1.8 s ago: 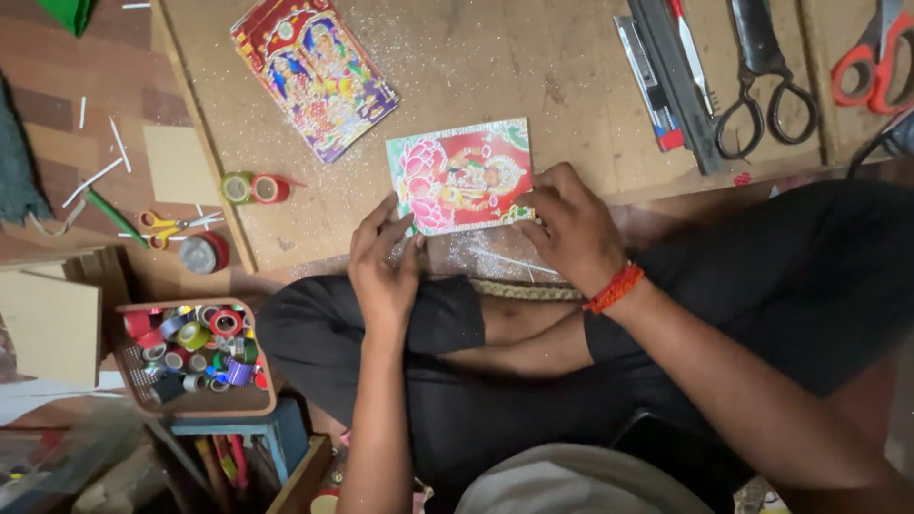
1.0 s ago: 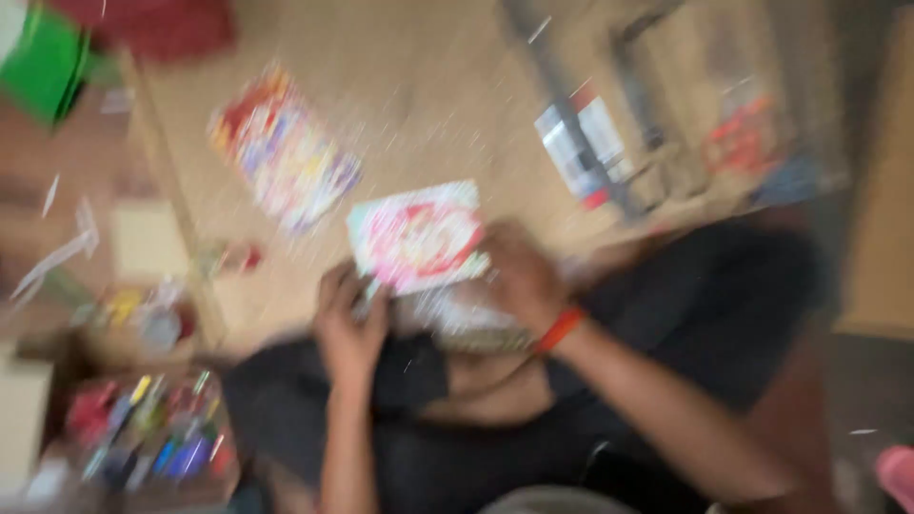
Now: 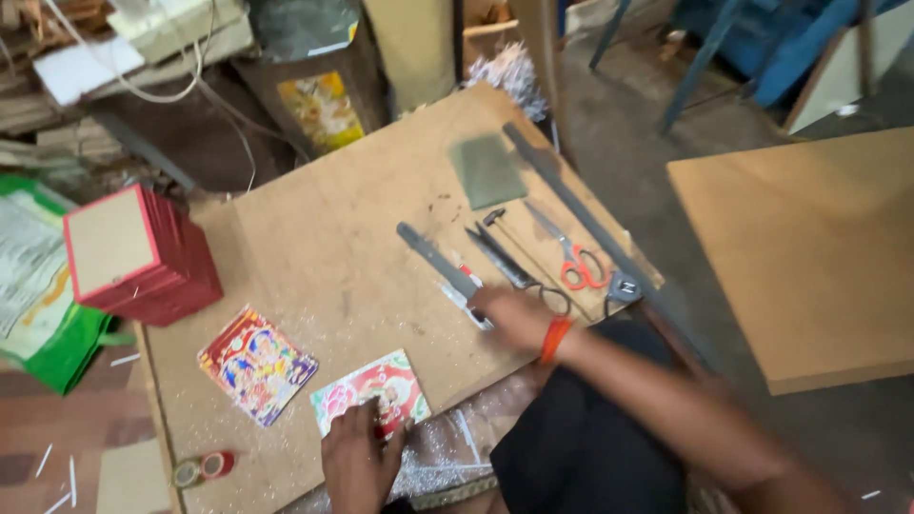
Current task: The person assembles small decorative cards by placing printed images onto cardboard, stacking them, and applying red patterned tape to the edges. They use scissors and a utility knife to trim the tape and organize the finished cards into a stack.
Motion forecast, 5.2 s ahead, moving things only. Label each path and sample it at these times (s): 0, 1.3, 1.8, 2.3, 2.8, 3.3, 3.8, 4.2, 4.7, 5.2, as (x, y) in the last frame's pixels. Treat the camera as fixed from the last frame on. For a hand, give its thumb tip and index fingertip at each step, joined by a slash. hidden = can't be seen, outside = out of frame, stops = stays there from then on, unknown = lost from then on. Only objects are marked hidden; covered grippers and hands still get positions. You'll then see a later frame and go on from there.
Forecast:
glossy deity card with pink lotus: (371, 397) (370, 394) (374, 397) (360, 415) (363, 414) (360, 413) (357, 413) (357, 412) (364, 406) (376, 403)
right hand: (486, 332)/(472, 306) (510, 148)/(499, 143) (448, 367)/(442, 353) (422, 425)/(419, 403) (422, 405)/(415, 379) (433, 399)/(420, 372) (437, 416)/(419, 396) (435, 417)/(419, 399) (445, 413)/(427, 396) (436, 418)/(427, 403)

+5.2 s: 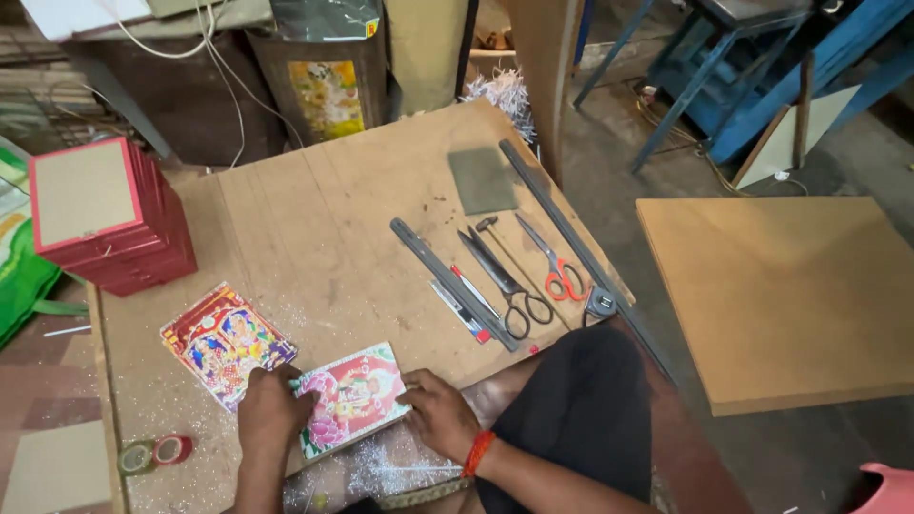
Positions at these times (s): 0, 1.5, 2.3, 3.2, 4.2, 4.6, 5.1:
left hand: (313, 398)/(293, 377) (340, 440)/(322, 418) (266, 455)/(238, 437) (156, 481)/(136, 464) outside outside outside
right hand: (409, 420)/(401, 403) (419, 435)/(414, 417) outside outside (500, 454)/(485, 445) (497, 460)/(486, 449) (483, 485)/(470, 470)

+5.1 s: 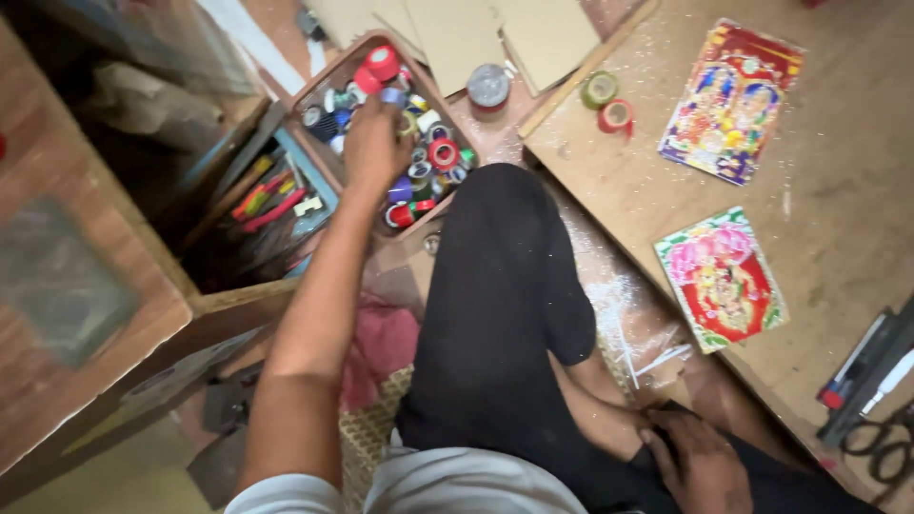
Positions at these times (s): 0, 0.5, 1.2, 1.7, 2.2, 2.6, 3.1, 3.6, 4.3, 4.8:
red dotted tape roll: (615, 117) (615, 117) (615, 117) (622, 137) (730, 379) (733, 408) (715, 414) (710, 401) (689, 382) (758, 402)
yellow tape roll: (406, 126) (546, 137) (451, 150) (395, 158) stops
left hand: (409, 136)/(399, 121) (548, 149)/(552, 110) (446, 167)/(449, 131) (614, 134)/(624, 113) (709, 366)/(727, 360) (704, 380)/(720, 381) (702, 388)/(702, 388) (534, 195)/(516, 157) (484, 138)/(477, 109) (743, 362)/(756, 378)
right hand: (649, 434)/(654, 414) (647, 431)/(659, 411) (644, 425)/(650, 406) (647, 426)/(654, 409) (696, 427)/(738, 388) (712, 436)/(740, 432) (712, 456)/(736, 456) (704, 442)/(729, 443) (688, 405)/(714, 400) (744, 435)/(767, 429)

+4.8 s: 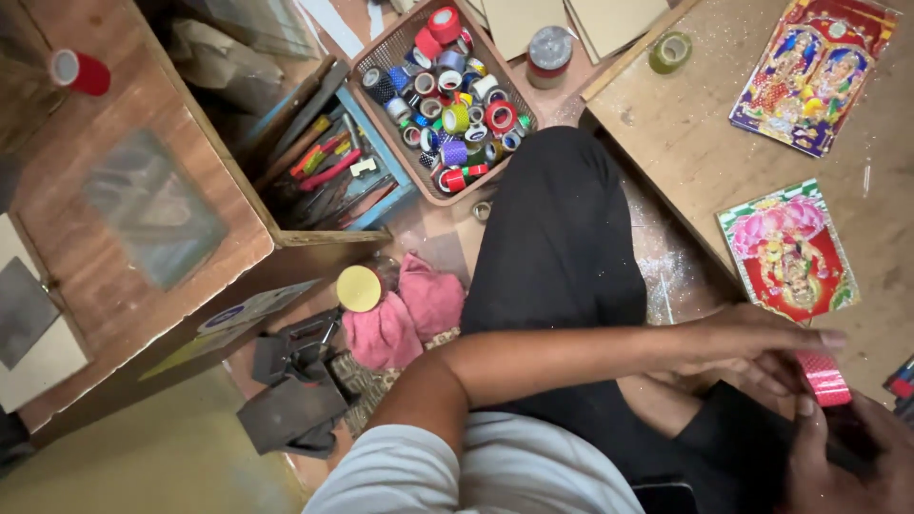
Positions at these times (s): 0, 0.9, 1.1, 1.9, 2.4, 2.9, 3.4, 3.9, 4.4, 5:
glossy deity card with pink lotus: (787, 253) (787, 253) (787, 253) (787, 253) (787, 253) (787, 253) (787, 253) (787, 253) (784, 272) (782, 269)
red dotted tape roll: (825, 380) (779, 367) (763, 360) (793, 384) (807, 374) (810, 374) (801, 370) (805, 370) (796, 336) (814, 346)
left hand: (811, 338)/(823, 357) (776, 347)/(773, 339) (751, 343)/(751, 336) (702, 220)/(692, 216) (711, 220)/(704, 218) (715, 221)/(706, 219) (715, 223)/(709, 222) (716, 223)/(707, 220) (716, 225)/(709, 222) (721, 243)/(732, 193)
right hand: (807, 412)/(834, 406) (771, 393)/(805, 394) (755, 382)/(783, 382) (754, 393)/(772, 374) (765, 384)/(780, 354) (768, 387)/(782, 351) (762, 392)/(768, 353) (767, 385)/(773, 350) (774, 372)/(781, 346) (787, 348)/(795, 307)

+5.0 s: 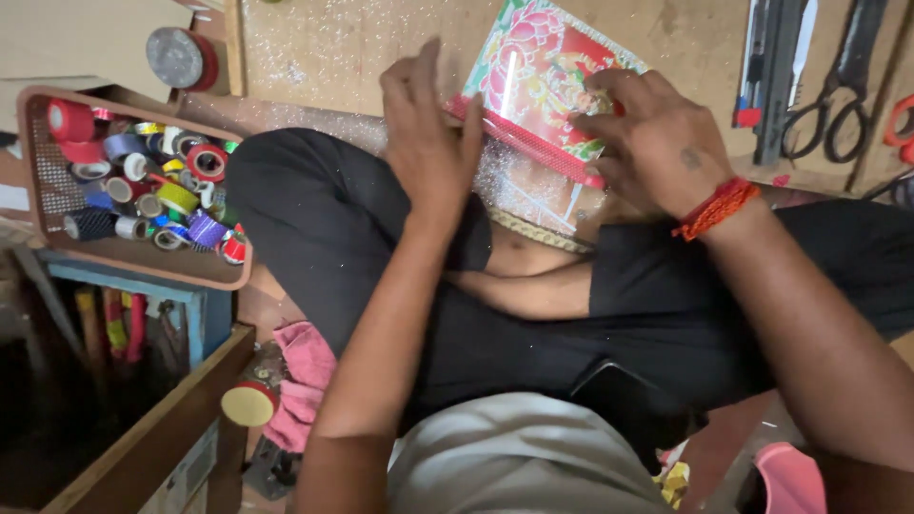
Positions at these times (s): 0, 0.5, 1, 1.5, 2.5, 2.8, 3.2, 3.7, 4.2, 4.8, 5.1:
glossy deity card with pink lotus: (554, 86) (563, 76) (555, 80) (557, 78) (557, 79) (555, 79) (560, 81) (551, 81) (533, 91) (536, 106) (541, 106)
left hand: (481, 109)/(441, 56) (550, 137)/(526, 60) (464, 104)/(450, 109) (483, 157)/(476, 157) (463, 93)/(453, 98) (463, 97)/(446, 94) (559, 143)/(514, 61) (446, 94)/(394, 7) (468, 88)/(465, 46) (483, 150)/(486, 96) (481, 160)/(489, 103)
right hand: (604, 165)/(579, 124) (608, 169)/(577, 124) (604, 162)/(580, 126) (601, 162)/(582, 126) (604, 162)/(582, 126) (604, 162)/(582, 126) (601, 163)/(576, 127) (606, 163)/(581, 128) (586, 166)/(573, 128) (581, 168)/(576, 139) (581, 179)/(577, 145)

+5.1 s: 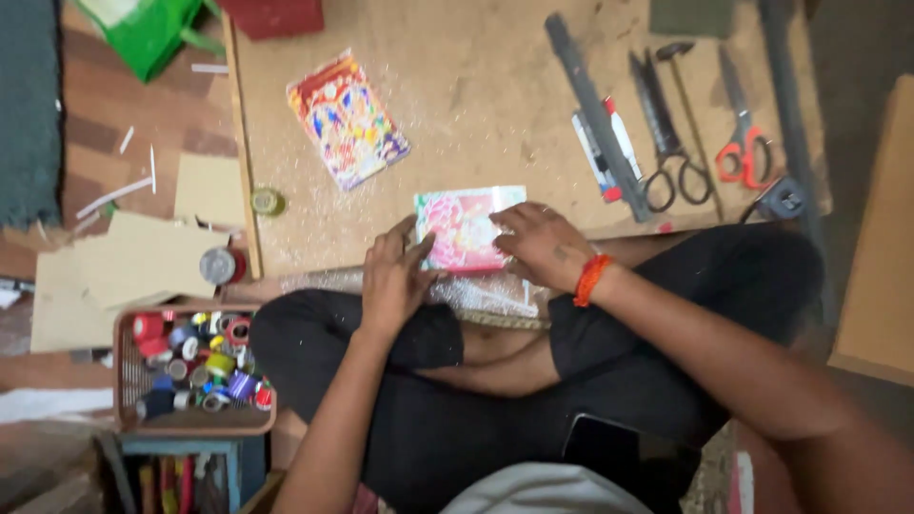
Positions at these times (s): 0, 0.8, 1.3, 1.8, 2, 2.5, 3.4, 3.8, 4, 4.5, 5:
glossy deity card with pink lotus: (470, 228) (474, 228) (474, 230) (503, 234) (538, 240) (650, 317) (648, 331) (691, 340) (691, 340) (638, 323) (605, 297)
red dotted tape roll: hidden hidden (521, 270) (573, 222) (591, 175) (633, 265) (533, 272) (539, 265) (539, 268) (528, 269) (515, 252)
left hand: (439, 277)/(431, 237) (419, 283)/(435, 240) (424, 284)/(432, 238) (447, 276)/(443, 257) (462, 249)/(447, 220) (622, 253)/(595, 265) (588, 316)/(525, 236) (611, 315)/(537, 236) (614, 316)/(535, 238) (587, 311)/(517, 243) (545, 276)/(525, 248)
right hand: (515, 269)/(501, 246) (460, 275)/(444, 231) (453, 304)/(452, 261) (515, 254)/(524, 247) (558, 253)/(569, 244) (650, 333)/(665, 316) (666, 348)/(670, 334) (644, 340)/(658, 310) (632, 316)/(636, 290) (704, 354)/(696, 329) (702, 330)/(698, 315)

